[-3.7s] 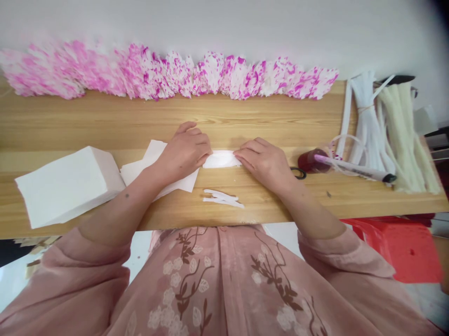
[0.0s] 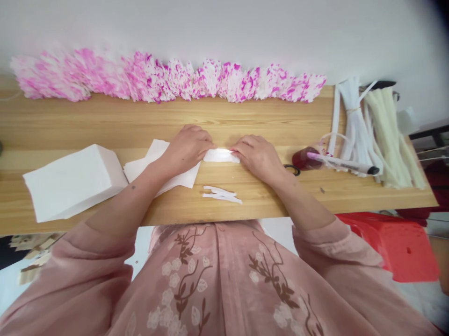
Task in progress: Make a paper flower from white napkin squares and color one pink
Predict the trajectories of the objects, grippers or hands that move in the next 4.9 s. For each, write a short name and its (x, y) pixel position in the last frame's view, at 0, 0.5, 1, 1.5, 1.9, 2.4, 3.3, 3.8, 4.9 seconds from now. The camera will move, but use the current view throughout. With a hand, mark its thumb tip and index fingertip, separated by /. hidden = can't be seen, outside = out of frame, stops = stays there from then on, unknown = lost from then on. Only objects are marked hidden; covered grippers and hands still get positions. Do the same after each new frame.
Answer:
pleated white napkin square: (222, 155) (221, 156) (219, 155) (221, 145) (221, 144) (221, 144) (220, 151) (222, 155) (225, 156)
left hand: (208, 147)/(214, 151) (214, 156)/(214, 152) (205, 150)/(201, 159) (207, 146)/(202, 141) (209, 146)/(205, 134) (209, 147)/(211, 141) (217, 154)/(221, 143) (215, 151)/(213, 152) (214, 150)/(209, 156)

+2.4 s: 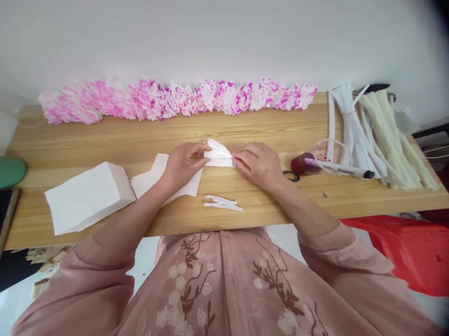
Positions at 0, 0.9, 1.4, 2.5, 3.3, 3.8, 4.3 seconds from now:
pleated white napkin square: (220, 155) (219, 161) (221, 165) (224, 166) (222, 165) stops
left hand: (208, 159)/(209, 152) (217, 164)/(220, 153) (215, 161)/(212, 163) (214, 160)/(209, 166) (208, 159)/(205, 168) (209, 161)/(205, 171) (205, 161)/(207, 166)
right hand: (235, 159)/(233, 159) (231, 162)/(231, 165) (229, 162)/(230, 163) (234, 163)/(234, 162) (235, 162)/(234, 168) (236, 165)/(234, 169) (235, 164)/(233, 164)

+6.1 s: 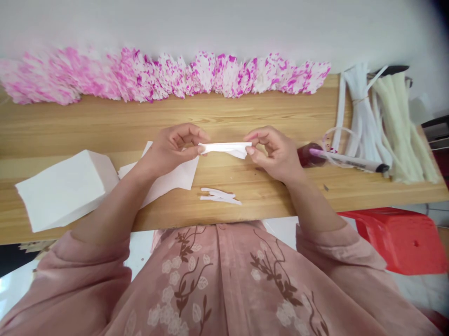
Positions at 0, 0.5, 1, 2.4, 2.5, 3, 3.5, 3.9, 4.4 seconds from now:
left hand: (206, 148)/(206, 141) (202, 147)/(209, 147) (203, 147)/(206, 151) (216, 151)/(219, 149) (217, 151)/(218, 149) (219, 154)/(218, 150) (218, 153)/(218, 152) (219, 149)/(215, 153) (217, 149)/(214, 151)
right hand: (246, 149)/(242, 140) (242, 148)/(235, 145) (239, 148)/(235, 149) (239, 150)/(236, 154) (239, 150)/(236, 154) (240, 150)/(237, 153) (240, 150)/(237, 154) (251, 141)/(243, 132) (219, 154)/(221, 148)

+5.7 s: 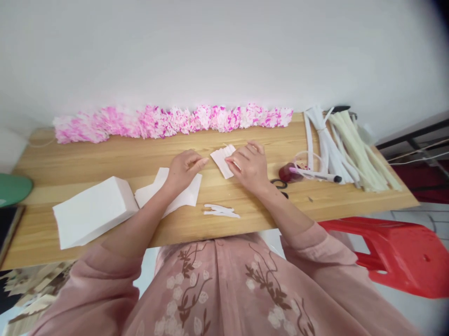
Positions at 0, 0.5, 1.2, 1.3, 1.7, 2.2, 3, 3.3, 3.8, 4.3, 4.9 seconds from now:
pleated white napkin square: (224, 161) (229, 161) (230, 161) (229, 162) (227, 164) (225, 165) (222, 171) stops
left hand: (207, 158)/(201, 168) (205, 162)/(204, 167) (217, 164)/(216, 166) (219, 164)/(216, 168) (223, 165)/(219, 168) (218, 164)/(220, 166) (220, 169)/(218, 169) stops
right hand: (229, 159)/(228, 164) (247, 147)/(243, 148) (240, 156)/(239, 160) (238, 156)/(237, 160) (230, 161)/(231, 162) (225, 171)/(227, 163) (226, 170)/(225, 166) (228, 168)/(228, 171) (227, 171)/(228, 176) (225, 171)/(227, 176) (226, 169)/(227, 171)

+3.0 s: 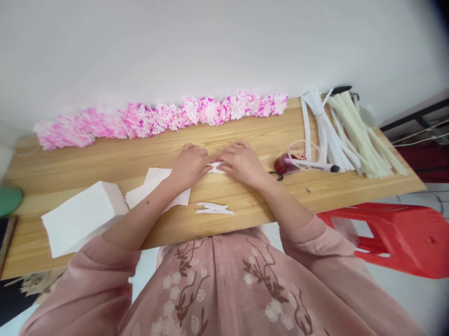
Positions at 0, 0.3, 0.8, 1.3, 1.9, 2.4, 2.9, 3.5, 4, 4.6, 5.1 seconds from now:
right hand: (218, 166)/(217, 162) (219, 164)/(220, 167) (218, 167)/(220, 172) (217, 167)/(220, 171) (217, 165)/(220, 167) (218, 165)/(219, 167) (218, 166)/(219, 167) (221, 167)/(221, 168) (230, 165)/(230, 166) (221, 171)/(218, 164) (214, 172)/(212, 164)

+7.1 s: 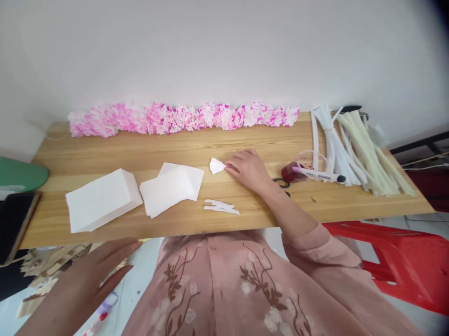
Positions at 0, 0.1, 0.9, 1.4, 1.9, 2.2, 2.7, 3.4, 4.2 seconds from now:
left hand: (136, 261)/(146, 239) (148, 243)/(155, 219) (211, 169)/(208, 173) (208, 171)/(206, 177) (210, 173)/(208, 171) (211, 170)/(210, 173) (212, 172)/(207, 179) (213, 173)/(211, 161) (219, 171)/(218, 173)

